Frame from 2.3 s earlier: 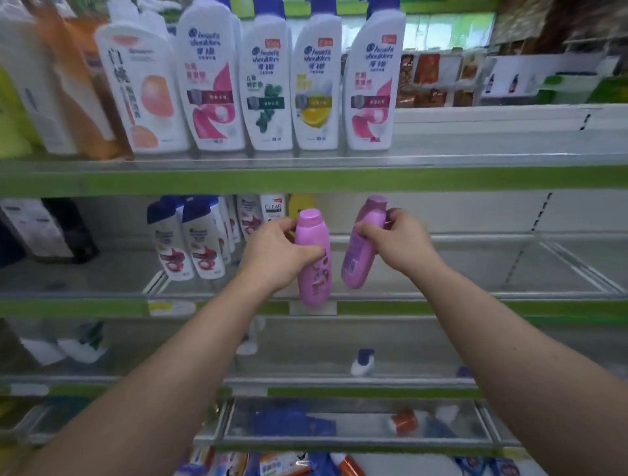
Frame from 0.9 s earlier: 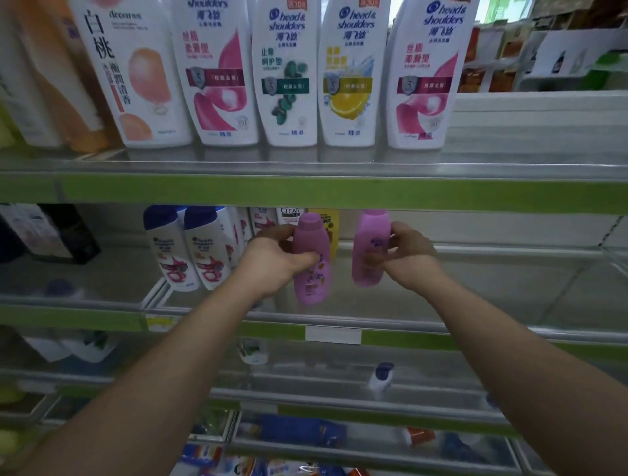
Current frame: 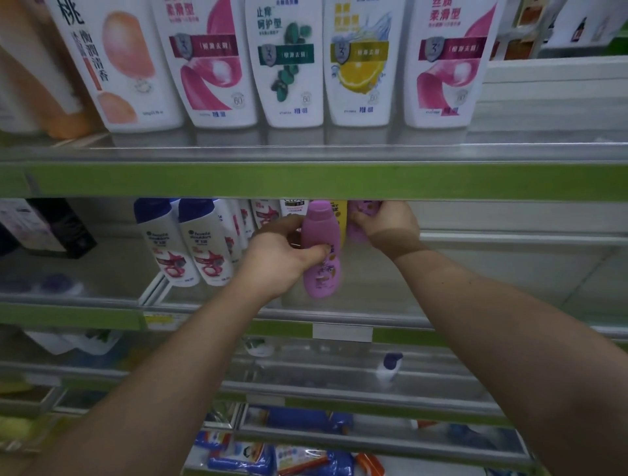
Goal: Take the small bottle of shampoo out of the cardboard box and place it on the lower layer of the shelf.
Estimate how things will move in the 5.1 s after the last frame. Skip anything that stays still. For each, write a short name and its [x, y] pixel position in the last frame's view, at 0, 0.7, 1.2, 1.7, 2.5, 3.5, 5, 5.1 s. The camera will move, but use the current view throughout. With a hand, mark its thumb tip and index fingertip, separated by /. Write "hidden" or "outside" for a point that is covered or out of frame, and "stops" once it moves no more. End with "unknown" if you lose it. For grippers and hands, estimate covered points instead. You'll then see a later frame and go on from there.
small pink shampoo bottle: [322, 249] [363, 238] [373, 237] [370, 233] [366, 226] [365, 219] stops
left hand: [326, 248]/[323, 229] [378, 235]/[362, 210] [378, 243]/[355, 232] [380, 229]/[371, 222] [329, 233]/[329, 228] [336, 248]/[332, 244] outside outside
right hand: [351, 211]/[370, 206] [349, 268]/[371, 245] [368, 252]/[372, 235] [354, 260]/[380, 230] [363, 239]/[377, 230] [380, 246]/[388, 248] outside outside

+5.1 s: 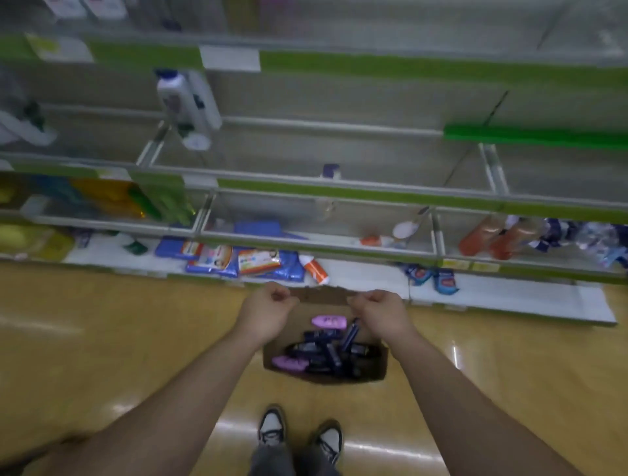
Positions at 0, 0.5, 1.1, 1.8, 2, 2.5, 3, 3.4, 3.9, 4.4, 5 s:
small pink shampoo bottle: [330, 322] [330, 322] [326, 322] [325, 323] [326, 324] [323, 315] [325, 305] [331, 306] [339, 230] outside outside
small pink shampoo bottle: [290, 363] [290, 363] [290, 363] [294, 357] [295, 354] [292, 336] [281, 311] [270, 303] [222, 221] outside outside
left hand: [296, 300]/[292, 300] [291, 335]/[290, 334] [282, 357]/[280, 353] [284, 363]/[285, 354] [292, 360]/[291, 354] [294, 341]/[291, 332] [285, 315]/[280, 304] [276, 297]/[268, 282] [245, 207]/[245, 183] outside outside
right hand: [345, 300]/[349, 308] [326, 329]/[326, 333] [321, 330]/[324, 318] [320, 328]/[327, 314] [316, 321]/[323, 315] [317, 315]/[323, 307] [324, 302]/[327, 299] [329, 301]/[337, 288] [337, 217]/[361, 197] outside outside

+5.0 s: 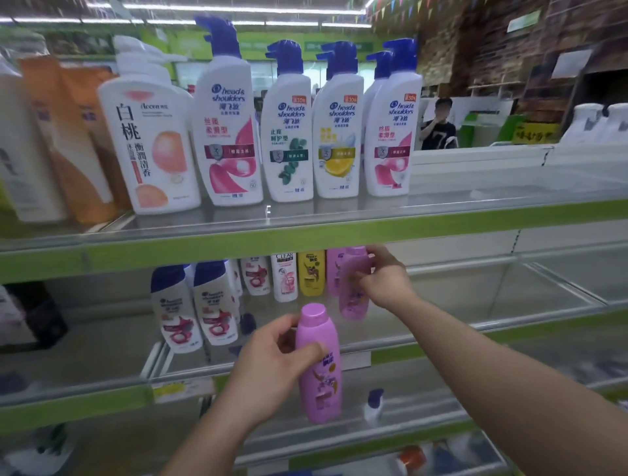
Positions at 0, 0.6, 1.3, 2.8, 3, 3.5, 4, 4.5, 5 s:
small pink shampoo bottle: [354, 284] [344, 276] [336, 271] [336, 271] [336, 271] [336, 271] hidden hidden hidden
small pink shampoo bottle: [319, 363] [310, 343] [339, 318] [353, 288] [351, 287] stops
left hand: [323, 349]/[324, 325] [309, 328]/[309, 304] [340, 300]/[339, 281] [327, 286]/[325, 278] [326, 290]/[325, 281] [328, 297]/[325, 290] [369, 342]/[364, 331] outside outside
right hand: [356, 275]/[359, 254] [338, 265]/[348, 263] [362, 271]/[372, 263] [349, 292]/[357, 288] [346, 291]/[352, 289] [375, 296]/[379, 295] [431, 357]/[437, 373] outside outside

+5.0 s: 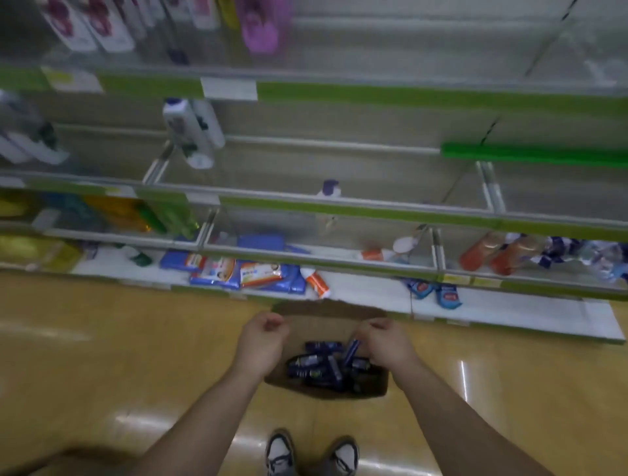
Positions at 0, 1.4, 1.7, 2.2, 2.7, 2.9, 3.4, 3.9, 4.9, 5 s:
navy Clear shampoo bottle with blue graphic: [324, 347] [324, 347] [320, 347] [322, 345] [304, 329] [299, 328] [294, 322] [288, 314] [295, 234] [282, 205]
navy Clear shampoo bottle with green graphic: [307, 373] [302, 375] [307, 376] [310, 376] [316, 348] [320, 338] [321, 330] [330, 319] [428, 218] [427, 192]
left hand: [288, 327]/[286, 322] [296, 349]/[296, 344] [310, 352]/[309, 340] [317, 344]/[312, 343] [307, 329]/[305, 321] [301, 327]/[298, 316] [297, 326]/[295, 312] [295, 320]/[295, 302] [310, 143]/[282, 106] [302, 109]/[277, 71]
right hand: [354, 325]/[355, 333] [302, 377]/[302, 363] [303, 376]/[303, 362] [305, 382]/[304, 365] [314, 355]/[314, 347] [318, 342]/[319, 334] [316, 334]/[322, 319] [325, 325]/[330, 305] [406, 195]/[420, 152] [405, 171]/[418, 129]

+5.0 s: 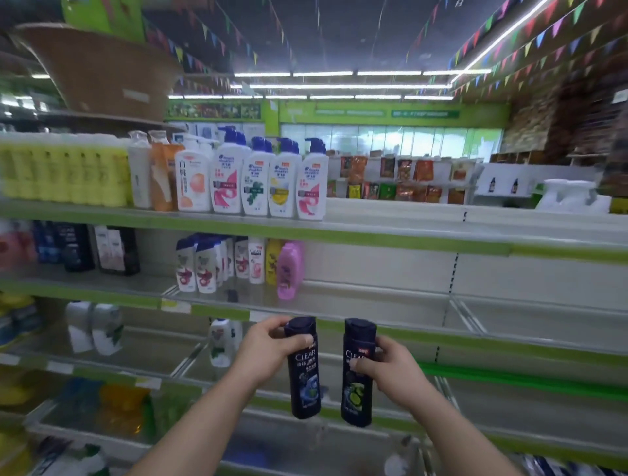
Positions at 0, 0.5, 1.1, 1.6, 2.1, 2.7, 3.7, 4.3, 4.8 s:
navy Clear shampoo bottle with blue graphic: [304, 368] [279, 300] [277, 295] [282, 303] [273, 302] [276, 296] [322, 280] [331, 270] [330, 269]
navy Clear shampoo bottle with green graphic: [358, 373] [321, 309] [326, 273] [316, 269] stops
left hand: [311, 338]/[303, 325] [288, 284]/[288, 274] [286, 276]/[285, 270] [289, 287]/[285, 278] [279, 290]/[276, 280] [281, 280]/[277, 273] [320, 267]/[316, 256] [292, 291]/[294, 287] [273, 299]/[276, 298]
right hand: [351, 364]/[356, 347] [315, 301]/[318, 292] [318, 263]/[323, 259] [312, 255]/[319, 267] [311, 250]/[316, 253] [317, 255]/[316, 262] [321, 289]/[322, 282] [328, 267]/[332, 266] [327, 263]/[335, 273]

